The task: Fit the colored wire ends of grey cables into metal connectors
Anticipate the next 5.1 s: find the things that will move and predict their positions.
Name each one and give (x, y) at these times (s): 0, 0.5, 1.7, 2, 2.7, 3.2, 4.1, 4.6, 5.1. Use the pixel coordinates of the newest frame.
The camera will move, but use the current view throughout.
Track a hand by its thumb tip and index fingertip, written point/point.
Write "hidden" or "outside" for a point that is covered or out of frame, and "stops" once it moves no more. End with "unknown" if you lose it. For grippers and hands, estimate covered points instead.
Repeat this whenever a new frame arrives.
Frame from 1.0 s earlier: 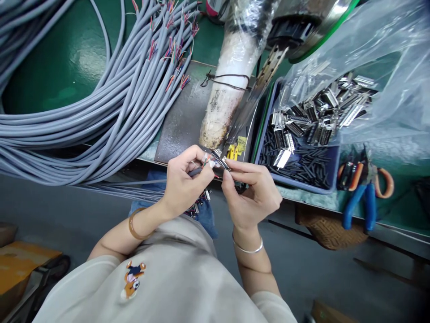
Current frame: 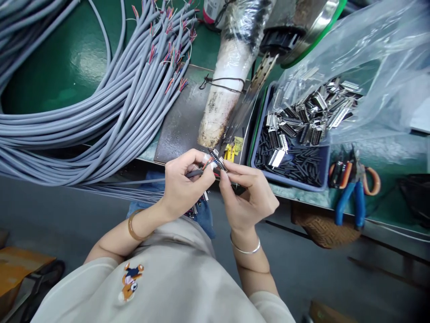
metal D-sub connector: (217, 161) (220, 157) (216, 182) (214, 180) (214, 178) (217, 193) (213, 216) (223, 190) (225, 192)
grey cable with colored wire ends: (195, 173) (195, 169) (192, 191) (192, 191) (195, 190) (197, 194) (195, 207) (202, 198) (199, 196)
thin solder wire: hidden hidden (252, 161) (252, 160) (244, 146) (247, 152) (245, 156) (255, 156) (256, 156)
left hand: (213, 165)/(210, 170) (215, 160)/(211, 168) (215, 195)/(214, 187) (216, 192)/(211, 184) (218, 195)/(213, 186) (218, 197)/(210, 189) (215, 210)/(210, 202) (219, 199)/(221, 203) (225, 199)/(217, 198)
right hand: (219, 172)/(223, 177) (219, 168)/(223, 171) (221, 189)/(216, 176) (227, 189)/(222, 177) (221, 181)/(220, 189) (227, 186)/(225, 177) (220, 199)/(214, 200) (226, 196)/(227, 205) (233, 189)/(235, 203)

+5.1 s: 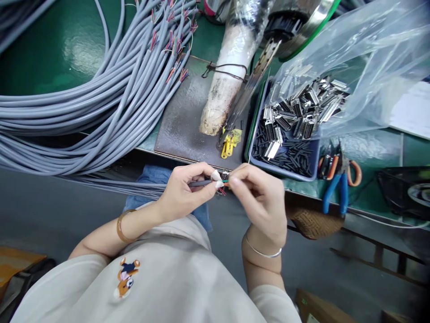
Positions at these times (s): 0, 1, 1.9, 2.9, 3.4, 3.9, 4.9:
metal D-sub connector: (225, 179) (217, 163) (215, 167) (215, 166) (209, 165) (209, 160) (223, 148)
grey cable with colored wire ends: (200, 183) (193, 172) (196, 180) (194, 180) (190, 179) (192, 172) (197, 154)
thin solder wire: (255, 144) (262, 156) (246, 142) (246, 143) (247, 147) (246, 140) (243, 125)
left hand: (225, 185)/(217, 185) (218, 173)/(202, 171) (213, 185)/(214, 176) (218, 180)/(212, 179) (218, 175)/(206, 172) (220, 171)/(205, 169) (228, 153)/(212, 154)
right hand: (233, 175)/(234, 189) (231, 170)/(235, 159) (220, 173)/(219, 169) (220, 175)/(220, 182) (223, 178)/(216, 175) (217, 178)/(221, 178) (223, 158)/(227, 162)

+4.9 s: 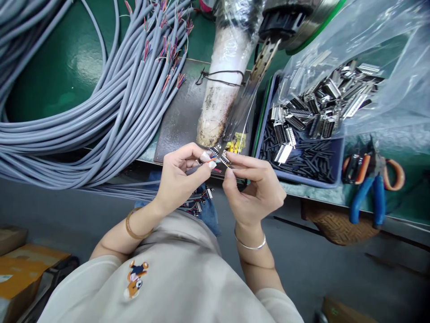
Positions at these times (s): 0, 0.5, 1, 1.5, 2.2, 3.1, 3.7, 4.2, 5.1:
grey cable with colored wire ends: (194, 168) (192, 172) (193, 169) (193, 171) (193, 181) (193, 168) (192, 171) (192, 168) (194, 173)
left hand: (227, 166)/(210, 166) (222, 169)/(207, 167) (217, 163)/(205, 167) (218, 168)/(208, 167) (225, 183)/(213, 180) (219, 164)/(206, 169) (211, 166)/(204, 170) (216, 159)/(204, 166) (218, 169)/(205, 171)
right hand: (223, 169)/(228, 174) (222, 172)/(225, 179) (221, 168)/(224, 173) (219, 172)/(223, 179) (225, 174)/(226, 179) (220, 167)/(222, 172) (219, 170)/(224, 175) (217, 165)/(221, 168) (218, 173)/(222, 178)

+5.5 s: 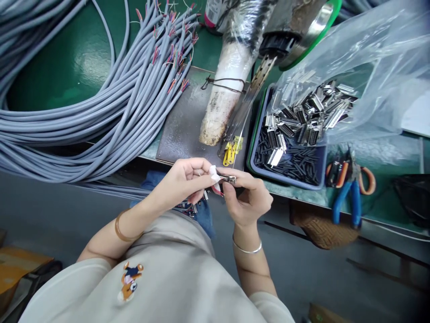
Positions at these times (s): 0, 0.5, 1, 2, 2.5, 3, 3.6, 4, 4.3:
metal D-sub connector: (228, 179) (223, 189) (219, 186) (215, 167) (216, 157) (220, 152) (217, 157) (219, 157) (222, 155)
grey cable with colored wire ends: (200, 179) (212, 199) (195, 189) (193, 173) (193, 169) (196, 164) stops
thin solder wire: (238, 144) (245, 145) (257, 152) (248, 146) (246, 138) (248, 132) stops
left hand: (229, 182)/(213, 181) (215, 204)/(221, 213) (228, 195)/(208, 186) (215, 171)/(203, 171) (212, 164)/(208, 167) (214, 157)/(209, 162) (213, 166)/(211, 169) (212, 166)/(209, 168) (215, 160)/(210, 164)
right hand: (220, 182)/(226, 186) (224, 178)/(231, 187) (237, 183)/(235, 178) (223, 183)/(225, 184) (219, 172)/(221, 175) (220, 162)/(223, 165) (227, 169)/(228, 168) (236, 172)/(244, 168) (222, 167)/(226, 168)

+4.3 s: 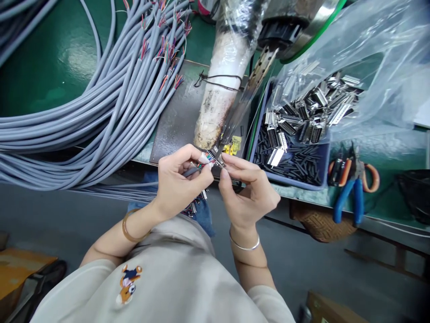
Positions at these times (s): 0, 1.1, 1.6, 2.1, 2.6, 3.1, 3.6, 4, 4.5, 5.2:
metal D-sub connector: (217, 159) (214, 162) (211, 194) (228, 209) (223, 186) (217, 187) (219, 188) (218, 189) (219, 187) (212, 181)
grey cable with colored wire ends: (191, 171) (192, 175) (187, 199) (199, 200) (199, 189) (194, 192) (195, 194) (195, 195) (193, 193) (189, 191)
thin solder wire: (247, 135) (249, 135) (288, 121) (273, 133) (251, 148) hidden hidden hidden hidden hidden
left hand: (210, 165)/(205, 169) (209, 173)/(207, 175) (199, 205)/(203, 200) (226, 213)/(217, 207) (219, 197)/(217, 195) (216, 198)/(213, 193) (218, 202)/(213, 198) (215, 201)/(213, 198) (215, 198)/(213, 193) (217, 198)/(201, 194)
right hand: (218, 171)/(222, 173) (226, 176)/(228, 175) (293, 161)/(292, 159) unknown

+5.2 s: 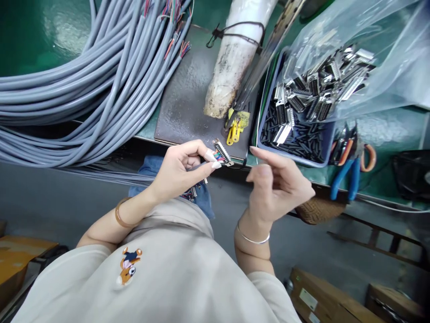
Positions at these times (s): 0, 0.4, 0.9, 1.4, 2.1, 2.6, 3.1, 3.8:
metal D-sub connector: (223, 153) (219, 146) (223, 130) (227, 125) (225, 129) (229, 128) (229, 125) (223, 132)
grey cable with colored wire ends: (199, 164) (197, 157) (197, 141) (200, 139) (198, 137) (200, 137) (199, 137) (198, 144)
left hand: (228, 169)/(211, 167) (224, 163)/(206, 157) (223, 140)/(208, 141) (229, 131)/(211, 135) (229, 138)/(208, 140) (230, 129)/(210, 135) (237, 129)/(211, 136) (222, 141)/(210, 142)
right hand: (258, 161)/(255, 149) (237, 161)/(242, 162) (228, 148)/(231, 152) (228, 140)/(231, 139) (283, 154)/(303, 141) (231, 141)/(234, 142) (230, 140)/(234, 142) (226, 146)/(228, 150)

